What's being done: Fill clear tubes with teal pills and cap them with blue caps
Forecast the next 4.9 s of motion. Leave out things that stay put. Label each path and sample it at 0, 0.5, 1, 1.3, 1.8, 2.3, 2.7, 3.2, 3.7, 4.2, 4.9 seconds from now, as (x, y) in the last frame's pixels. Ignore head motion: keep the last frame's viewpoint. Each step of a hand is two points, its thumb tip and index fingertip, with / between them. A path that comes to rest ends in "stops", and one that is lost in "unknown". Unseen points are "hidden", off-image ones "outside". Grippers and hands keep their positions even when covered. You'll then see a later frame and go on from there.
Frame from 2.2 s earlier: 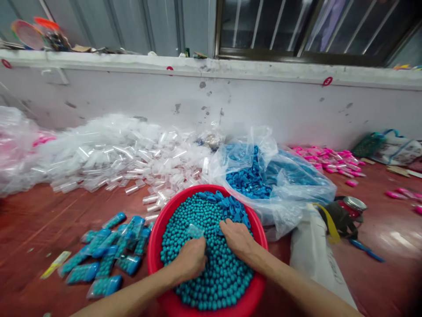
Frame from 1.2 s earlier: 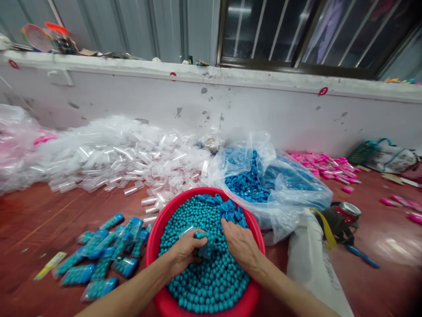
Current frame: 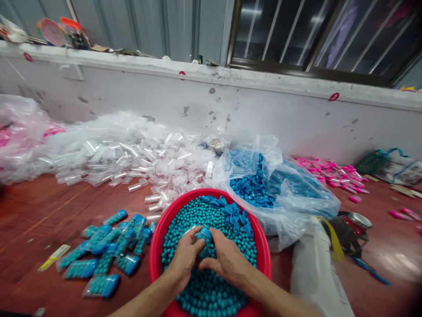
clear tube with teal pills: (205, 247) (208, 248) (204, 245) (205, 244) (207, 257) (207, 260) (167, 241) (143, 244) hidden hidden hidden
blue cap: (206, 233) (208, 234) (207, 237) (209, 235) (206, 242) (205, 243) (171, 232) (148, 235) hidden hidden hidden
clear tube with teal pills: (191, 234) (191, 234) (191, 234) (191, 234) (191, 234) (191, 234) (191, 234) (193, 234) (200, 242) (204, 241) (210, 239)
left hand: (209, 239)/(205, 228) (213, 235)/(209, 230) (210, 246)/(208, 234) (209, 236)/(207, 225) (213, 242)/(210, 239) (210, 245)/(210, 243) (172, 236)/(174, 227) (190, 232)/(191, 224) (203, 240)/(205, 239) (228, 248)/(225, 244) (215, 235)/(215, 235)
right hand: (202, 264)/(206, 240) (205, 258)/(208, 243) (220, 239)/(213, 229) (207, 251)/(204, 230) (201, 275)/(200, 240) (199, 281)/(201, 238) (200, 273)/(199, 238) (219, 233)/(215, 230) (244, 229)/(240, 224) (234, 232)/(230, 219) (233, 246)/(225, 236)

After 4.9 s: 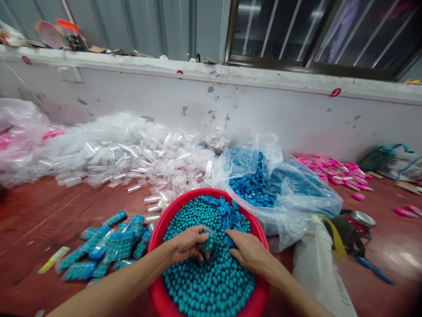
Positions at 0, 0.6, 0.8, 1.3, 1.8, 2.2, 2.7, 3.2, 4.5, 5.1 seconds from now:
clear tube with teal pills: (208, 240) (198, 241) (195, 246) (192, 251) (192, 249) (190, 254) (194, 251) (197, 261) (122, 226) (122, 226)
blue cap: hidden hidden hidden (217, 239) (204, 238) (202, 244) (205, 245) (204, 242) (153, 239) hidden
pile of filled, capped tubes: (109, 247) (109, 247) (109, 247) (109, 247) (109, 247) (109, 247) (109, 247) (109, 247) (89, 261) (84, 243)
left hand: (213, 236)/(213, 236) (206, 237)/(206, 235) (201, 238)/(201, 239) (200, 244)/(202, 242) (201, 246)/(204, 229) (200, 249)/(206, 236) (202, 249)/(205, 238) (205, 249)/(209, 238) (118, 245)/(128, 231) (140, 241)/(150, 229)
right hand: (232, 247)/(224, 237) (225, 243)/(222, 243) (232, 234)/(225, 234) (222, 239)/(220, 240) (206, 234)/(202, 230) (201, 246)/(193, 241) (210, 240)/(212, 225) (195, 276)/(199, 235) (201, 275)/(190, 259) (196, 218)/(192, 208)

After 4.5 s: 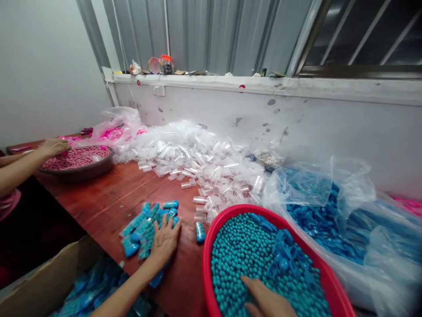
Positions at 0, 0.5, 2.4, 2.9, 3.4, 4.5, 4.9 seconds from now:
pile of filled, capped tubes: (149, 234) (142, 223) stops
bunch of empty clear tubes: hidden hidden (233, 195) (242, 185) (254, 210) (260, 229) (265, 236)
left hand: (175, 232)/(182, 222) (190, 236)/(198, 227) unknown
right hand: (251, 306)/(238, 279) (249, 235)/(245, 223) (239, 181)/(237, 188) (246, 174)/(240, 179) (258, 197)/(250, 197) (256, 256)/(254, 262) (254, 240)/(252, 243)

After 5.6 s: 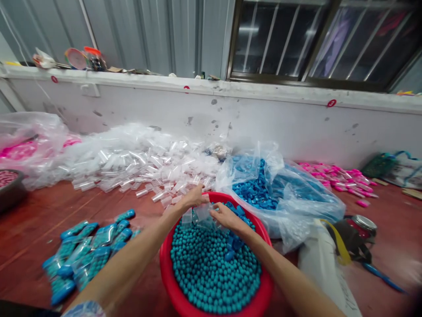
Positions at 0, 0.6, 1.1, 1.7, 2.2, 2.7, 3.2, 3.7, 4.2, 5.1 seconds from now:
clear tube with teal pills: hidden (203, 236) (206, 240) (209, 244) (207, 245) (207, 248) (208, 247) (211, 252) (196, 247) (121, 261)
blue cap: hidden hidden hidden (220, 224) (213, 236) (209, 240) (208, 235) (209, 239) (198, 238) (107, 262)
left hand: (209, 198)/(206, 187) (211, 241)/(208, 240) (224, 248)/(222, 244) (216, 236)/(215, 238) (215, 243)/(213, 232) (212, 241)/(211, 235) (210, 239)/(208, 228) (213, 240)/(216, 233) (200, 241)/(202, 233) (201, 237)/(203, 237)
right hand: (211, 214)/(213, 212) (221, 217)/(217, 214) (232, 242)/(222, 235) (226, 234)/(219, 223) (219, 237)/(216, 247) (216, 244)/(214, 250) (203, 267)/(206, 227) (207, 264)/(206, 232) (213, 256)/(211, 226) (236, 248)/(231, 248)

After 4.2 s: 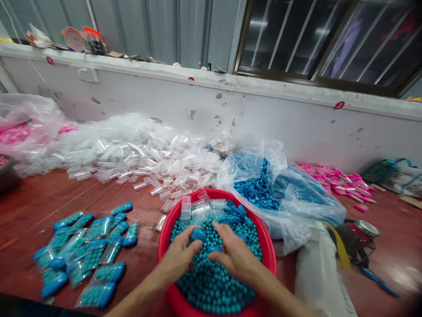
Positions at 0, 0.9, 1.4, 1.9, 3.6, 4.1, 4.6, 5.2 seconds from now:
clear tube with teal pills: (195, 245) (116, 255) stops
blue cap: (198, 235) (101, 256) stops
blue cap: hidden hidden hidden (236, 234) hidden hidden (219, 223) (212, 231)
left hand: (200, 240)/(202, 231) (201, 235)/(203, 234) (226, 236)/(225, 237) (215, 234)/(215, 232) (222, 240)/(220, 239) (220, 237)/(216, 234) (220, 231)/(217, 232) (216, 233)/(212, 224)
right hand: (213, 255)/(212, 224) (236, 247)/(231, 247) (234, 251)/(232, 250) (235, 241)/(231, 236) (228, 235)/(227, 241) (232, 227)/(226, 224) (224, 225)/(216, 222) (220, 232)/(216, 243)

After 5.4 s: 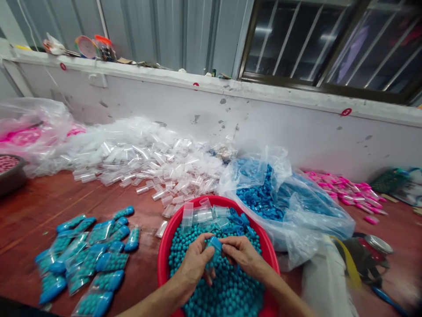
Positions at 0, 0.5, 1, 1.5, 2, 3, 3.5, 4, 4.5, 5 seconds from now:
clear tube with teal pills: (211, 254) (210, 255) (210, 247) (209, 253) (185, 244) (156, 226) stops
blue cap: (214, 243) (213, 245) (213, 238) (209, 241) (188, 234) (160, 219) stops
empty clear tube: hidden hidden hidden hidden (188, 212) (195, 221) (210, 231) (225, 241) hidden hidden
left hand: (218, 247)/(216, 238) (217, 245)/(215, 239) (213, 241)/(210, 226) (216, 245)/(216, 242) (185, 234)/(187, 224) (193, 208)/(194, 205) (204, 222)/(211, 201) (196, 249)/(199, 237) (204, 266)/(206, 260) unknown
right hand: (220, 246)/(216, 256) (222, 246)/(215, 248) (211, 252)/(212, 222) (203, 279)/(206, 232) (202, 270)/(203, 228) (197, 236)/(194, 222) (215, 239)/(209, 233) (229, 243)/(224, 237) (229, 236)/(222, 226) (244, 245)/(237, 238)

